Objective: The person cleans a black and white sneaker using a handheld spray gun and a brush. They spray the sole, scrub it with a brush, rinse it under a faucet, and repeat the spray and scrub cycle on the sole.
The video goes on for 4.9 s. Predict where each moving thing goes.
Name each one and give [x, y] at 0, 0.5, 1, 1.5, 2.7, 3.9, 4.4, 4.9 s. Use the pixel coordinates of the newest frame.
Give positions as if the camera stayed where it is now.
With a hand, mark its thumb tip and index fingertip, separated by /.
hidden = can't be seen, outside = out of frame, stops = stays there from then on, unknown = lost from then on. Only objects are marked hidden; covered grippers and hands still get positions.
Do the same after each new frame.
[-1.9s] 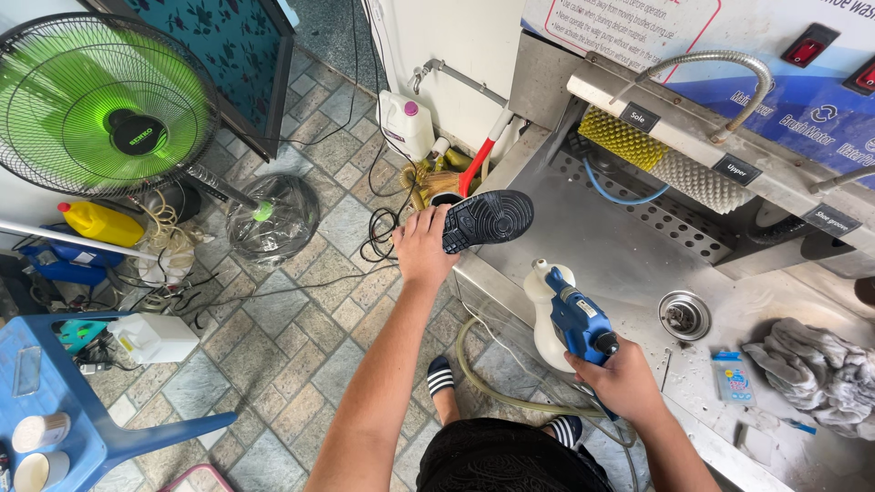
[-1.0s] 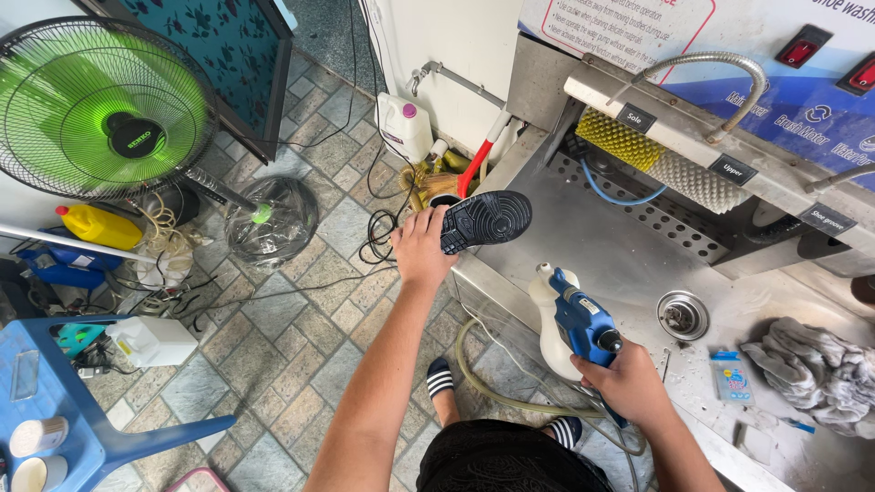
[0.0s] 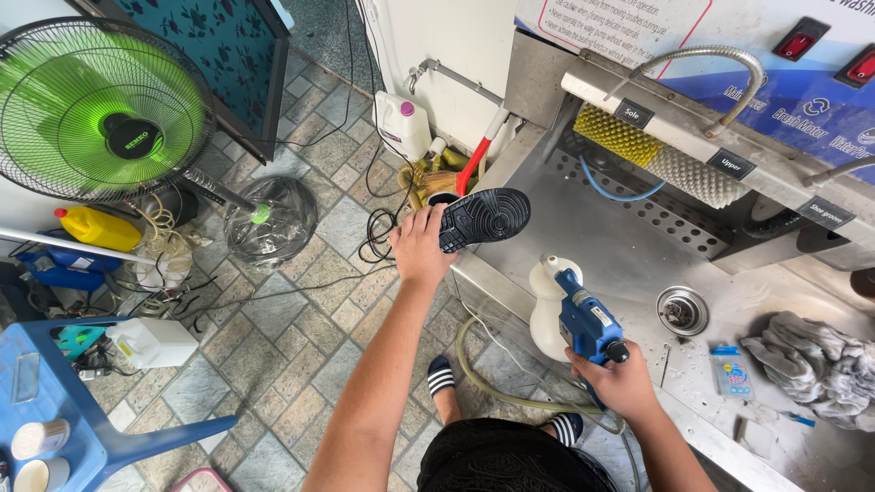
blue spray gun with white bottle: [577, 318] [569, 320] [564, 320] [569, 325] [564, 328] [532, 343] [538, 334] [534, 334]
left hand: [453, 256]/[441, 205] [455, 256]/[442, 206] [455, 258]/[442, 206] [444, 265]/[432, 203] [454, 262]/[423, 216] stops
right hand: [570, 356]/[574, 354] [565, 357]/[569, 352] [563, 359]/[564, 349] [570, 366]/[571, 351] [562, 371]/[568, 373] [531, 386]/[536, 376] [534, 377]/[540, 368] [529, 378]/[534, 375]

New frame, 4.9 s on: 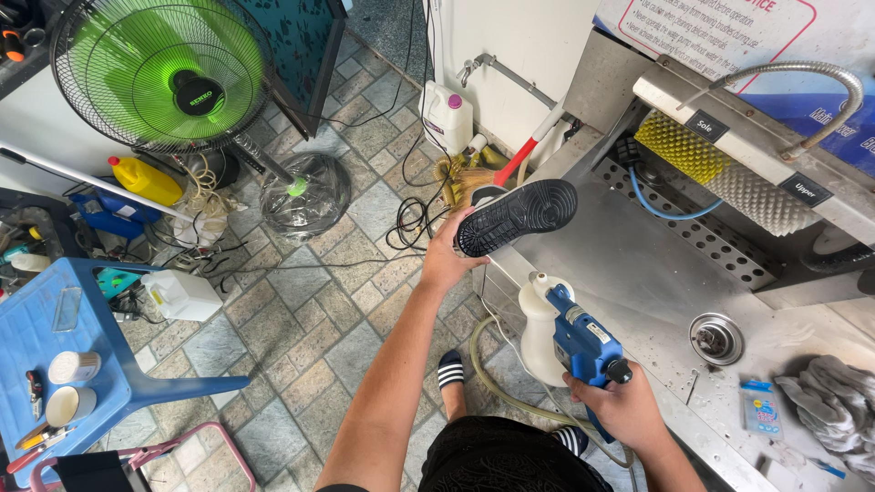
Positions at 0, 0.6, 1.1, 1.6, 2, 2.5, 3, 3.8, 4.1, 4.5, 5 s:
blue spray gun with white bottle: [576, 338] [596, 331] [619, 324] [601, 316] [609, 330] [650, 327] [650, 319] [645, 316] [645, 316] [646, 333] [638, 331]
left hand: [491, 265]/[472, 206] [489, 263]/[471, 208] [482, 263]/[464, 210] [481, 261]/[462, 209] [474, 256]/[458, 209] [473, 254]/[456, 210] [473, 254]/[455, 206] [472, 255]/[452, 207] [486, 259]/[456, 205] [489, 258]/[475, 222] [482, 258]/[464, 223]
right hand: [568, 381]/[573, 379] [590, 370]/[595, 373] [612, 363]/[619, 366] [593, 356]/[599, 358] [611, 370]/[619, 365] [636, 361]/[644, 357] [635, 354]/[644, 344] [634, 352]/[641, 346] [636, 353]/[641, 349] [639, 374]/[646, 374] [633, 370]/[640, 370]

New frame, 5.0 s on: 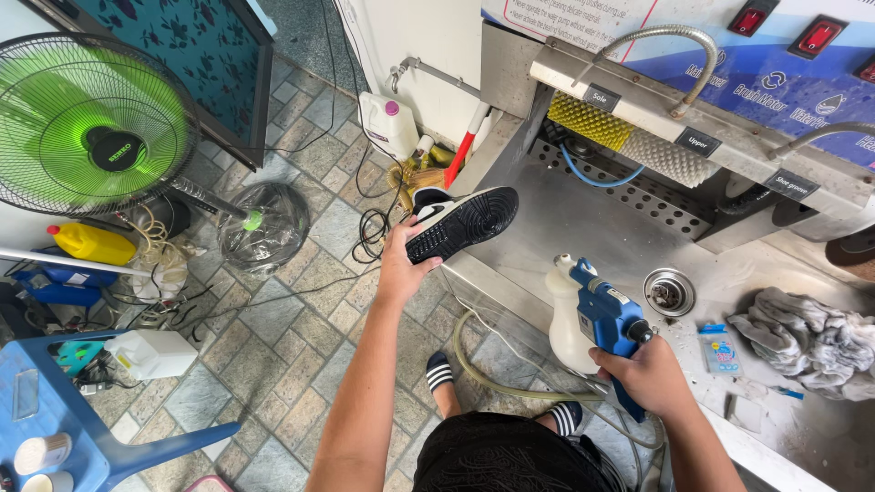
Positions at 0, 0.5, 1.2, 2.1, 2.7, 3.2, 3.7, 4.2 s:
blue spray gun with white bottle: [596, 314] [595, 311] [595, 310] [585, 313] [590, 311] [587, 313] [573, 320] [569, 325]
right hand: [595, 354]/[602, 353] [594, 350]/[600, 354] [590, 346]/[599, 353] [588, 353]/[598, 359] [589, 350]/[597, 356] [587, 353]/[597, 356] [582, 363]/[591, 350] [580, 366]/[585, 347]

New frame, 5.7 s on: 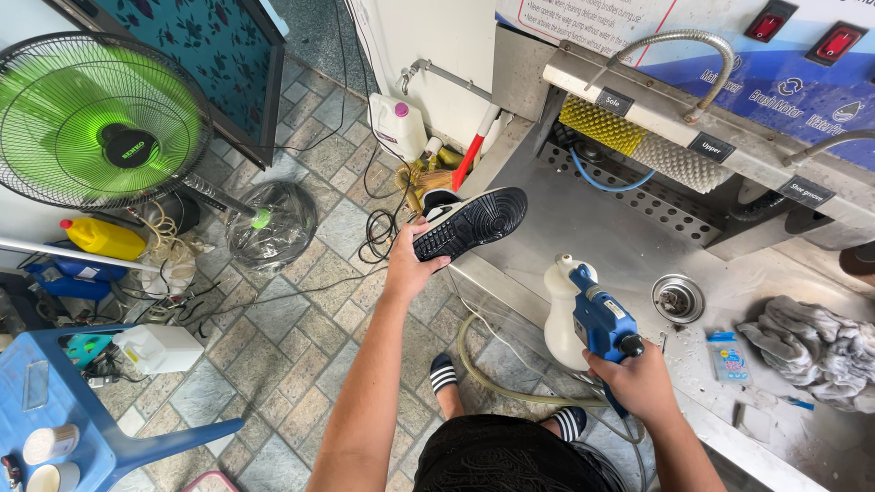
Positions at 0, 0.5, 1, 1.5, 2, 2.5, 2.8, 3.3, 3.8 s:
black and white sneaker: [469, 221] [472, 220] [471, 219] [469, 220] [466, 221] [465, 221] [465, 221] [465, 218] [391, 225]
blue spray gun with white bottle: [592, 318] [587, 321] [575, 319] [563, 320] [580, 316] [589, 312] [592, 310] [598, 319] [546, 274]
left hand: [449, 260]/[425, 229] [449, 257]/[426, 224] [448, 257]/[424, 224] [448, 257]/[424, 226] [446, 260]/[423, 228] [445, 259]/[420, 229] [445, 260]/[420, 230] [442, 256]/[416, 224] [362, 260]/[389, 261]
right hand: [588, 356]/[596, 353] [582, 359]/[587, 356] [580, 361]/[589, 352] [575, 363]/[580, 346] [590, 359]/[599, 348] [593, 353]/[606, 348] [594, 349]/[610, 346] [595, 358]/[605, 349] [536, 309]/[540, 292]

